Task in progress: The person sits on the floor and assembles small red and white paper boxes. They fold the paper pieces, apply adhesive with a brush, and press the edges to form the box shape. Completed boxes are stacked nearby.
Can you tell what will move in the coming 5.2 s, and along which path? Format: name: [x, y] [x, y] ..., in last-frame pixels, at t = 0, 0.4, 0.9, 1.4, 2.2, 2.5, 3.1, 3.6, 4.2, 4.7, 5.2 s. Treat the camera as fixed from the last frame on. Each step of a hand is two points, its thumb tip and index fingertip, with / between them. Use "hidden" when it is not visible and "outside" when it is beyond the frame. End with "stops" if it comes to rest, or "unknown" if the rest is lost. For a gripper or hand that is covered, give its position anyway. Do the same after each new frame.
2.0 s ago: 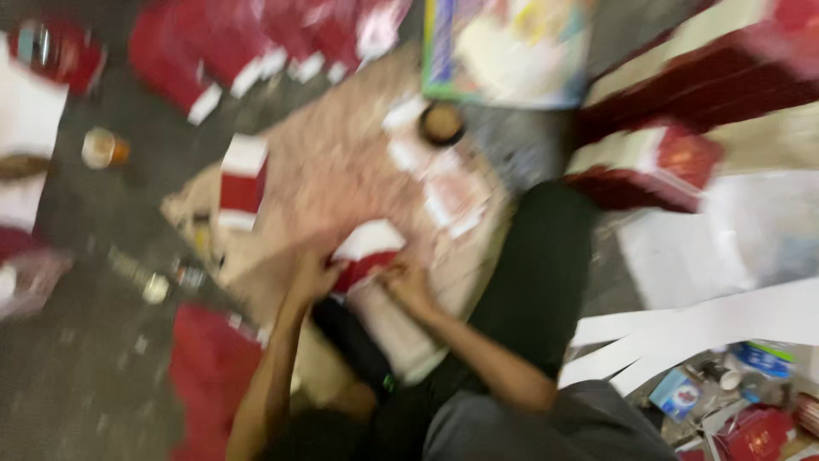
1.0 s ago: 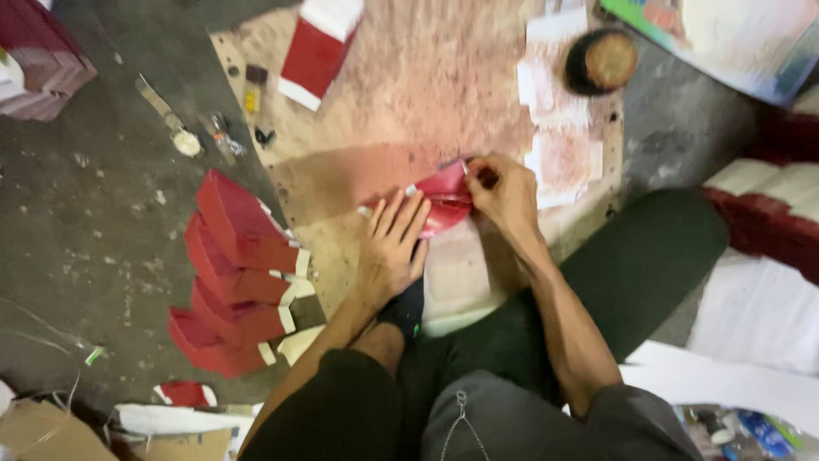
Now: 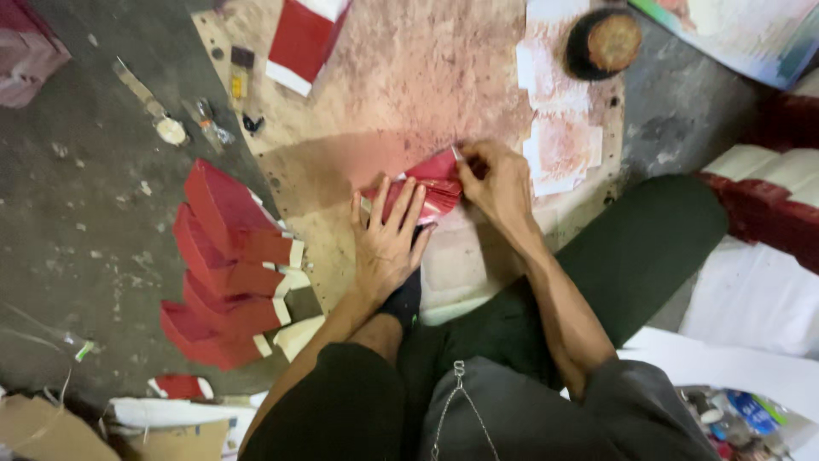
left hand: [430, 226]/[420, 185] [431, 223]/[421, 182] [430, 219]/[420, 178] [426, 221]/[419, 180] [426, 221]/[414, 180] [426, 221]/[416, 179] [418, 214]/[409, 176] [421, 220]/[410, 184] [422, 218]/[408, 182] [423, 215]/[408, 180] [425, 211]/[409, 175]
right hand: [449, 170]/[457, 153] [450, 166]/[459, 151] [447, 165]/[455, 144] [446, 160]/[453, 142] [440, 165]/[447, 144] [446, 159]/[451, 143] [435, 174]/[443, 157] [431, 166]/[444, 147] [435, 174]/[446, 165] [431, 165]/[442, 144] [432, 167]/[440, 141]

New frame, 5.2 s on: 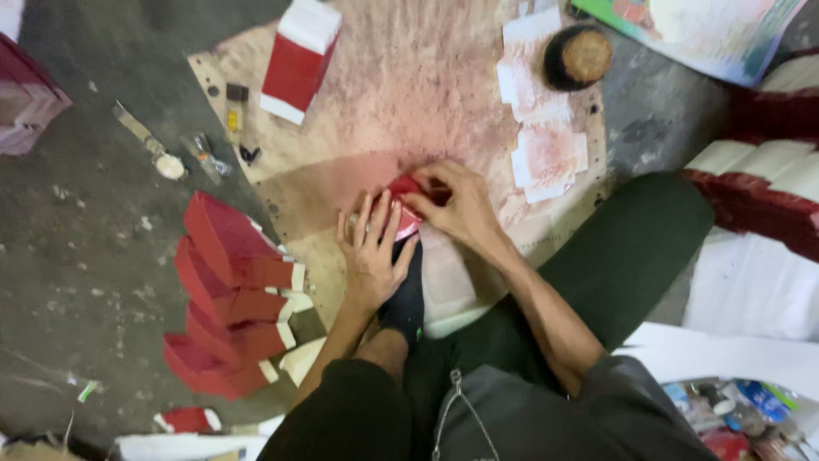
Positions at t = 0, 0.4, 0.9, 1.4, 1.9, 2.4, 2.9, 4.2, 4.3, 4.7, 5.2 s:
bunch of glossy red paper box blanks: [404, 207] [407, 203] [399, 207] [401, 197] [399, 190] [399, 194] [399, 203] [394, 196] [395, 194] [392, 191] [390, 188]
left hand: [415, 236]/[397, 202] [411, 238]/[393, 202] [410, 237]/[393, 201] [409, 238]/[390, 202] [410, 235]/[389, 200] [410, 237]/[388, 203] [407, 239]/[383, 202] [403, 236]/[380, 202] stops
right hand: [418, 194]/[425, 168] [419, 185]/[423, 168] [412, 194]/[419, 168] [409, 191]/[416, 171] [406, 191]/[416, 171] [412, 187]/[414, 168] [411, 185]/[414, 170] [403, 193]/[410, 164] [409, 188]/[412, 169] [397, 197]/[404, 172] [392, 196]/[400, 161]

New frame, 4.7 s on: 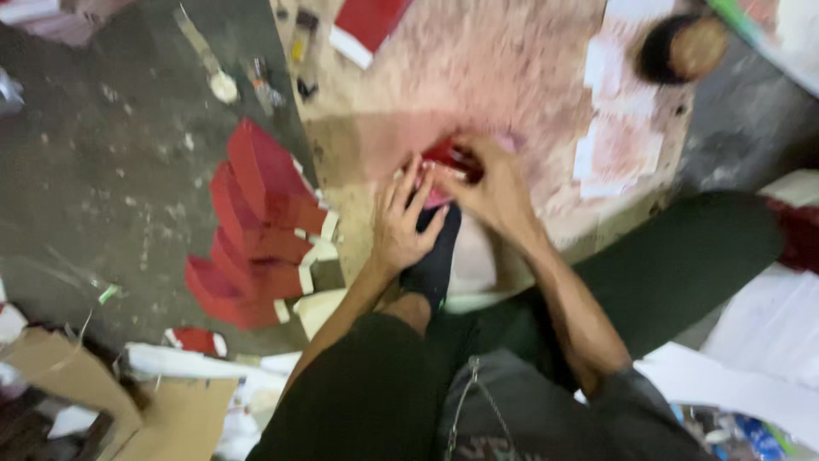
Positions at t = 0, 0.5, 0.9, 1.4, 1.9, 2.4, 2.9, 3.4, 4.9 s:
bunch of glossy red paper box blanks: [445, 168] [445, 164] [442, 175] [450, 156] [457, 147] [445, 156] [441, 159] [442, 177] [479, 169]
flat stack of red and white box blanks: [369, 23] [369, 23] [369, 23] [369, 23] [369, 23] [369, 23] [369, 23] [369, 23] outside
left hand: [445, 216]/[429, 178] [445, 216]/[427, 177] [446, 212]/[427, 173] [449, 201]/[435, 165] [452, 187]/[439, 148] [445, 190]/[431, 156] [436, 204]/[426, 176] [434, 207]/[417, 179] [384, 12]/outside
right hand: [450, 174]/[462, 150] [446, 173]/[462, 138] [452, 167]/[462, 129] [461, 152]/[471, 126] [463, 137]/[475, 109] [455, 144]/[466, 118] [449, 160]/[457, 140] [448, 168]/[457, 143] [600, 146]/[566, 175]

